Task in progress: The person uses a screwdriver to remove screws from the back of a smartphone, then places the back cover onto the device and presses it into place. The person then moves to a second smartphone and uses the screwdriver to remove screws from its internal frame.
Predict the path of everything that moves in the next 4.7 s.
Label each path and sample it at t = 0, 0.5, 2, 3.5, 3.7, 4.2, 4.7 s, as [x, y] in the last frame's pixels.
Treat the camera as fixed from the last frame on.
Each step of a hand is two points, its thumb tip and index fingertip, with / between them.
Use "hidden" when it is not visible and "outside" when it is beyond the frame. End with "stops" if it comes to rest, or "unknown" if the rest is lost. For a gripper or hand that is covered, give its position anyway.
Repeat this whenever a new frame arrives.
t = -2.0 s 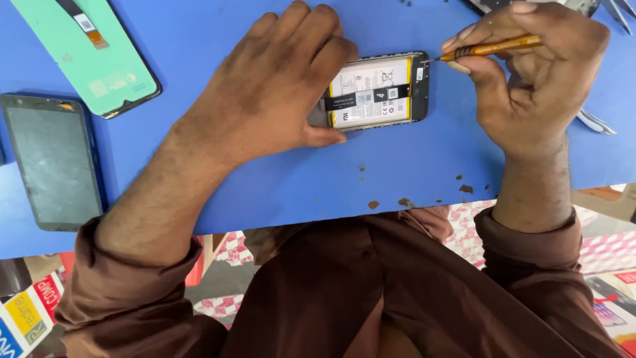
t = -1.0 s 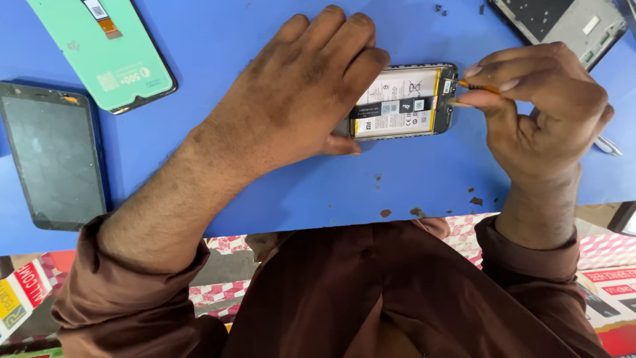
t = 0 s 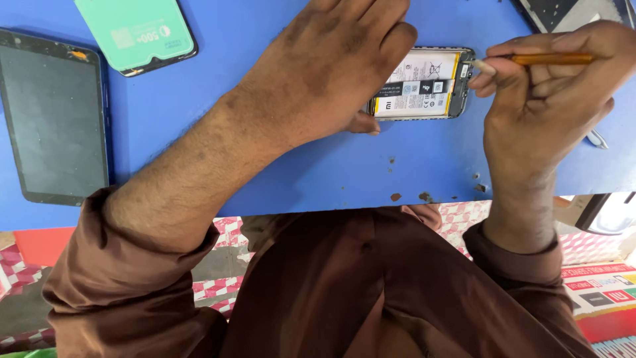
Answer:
orange precision screwdriver: [542, 60] [526, 62] [525, 56] [523, 49] [524, 55] [518, 62] [520, 61]
right hand: [501, 62]/[547, 56] [494, 52]/[556, 54] [484, 65]/[534, 45] [500, 56]/[526, 51] [498, 60]/[531, 46] [507, 50]/[494, 55] [516, 48]/[498, 53]

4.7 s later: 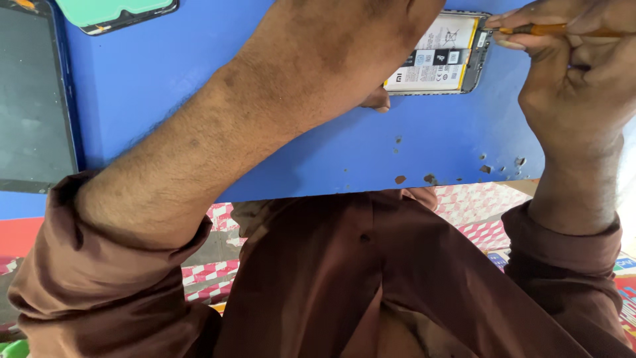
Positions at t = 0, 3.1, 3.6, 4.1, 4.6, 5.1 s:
opened smartphone with exposed white battery: [417, 56] [436, 64] [436, 78] stops
left hand: [379, 78]/outside [392, 111]/[446, 16] [384, 37]/outside [401, 8]/outside [417, 20]/[394, 7] [411, 20]/[387, 6]

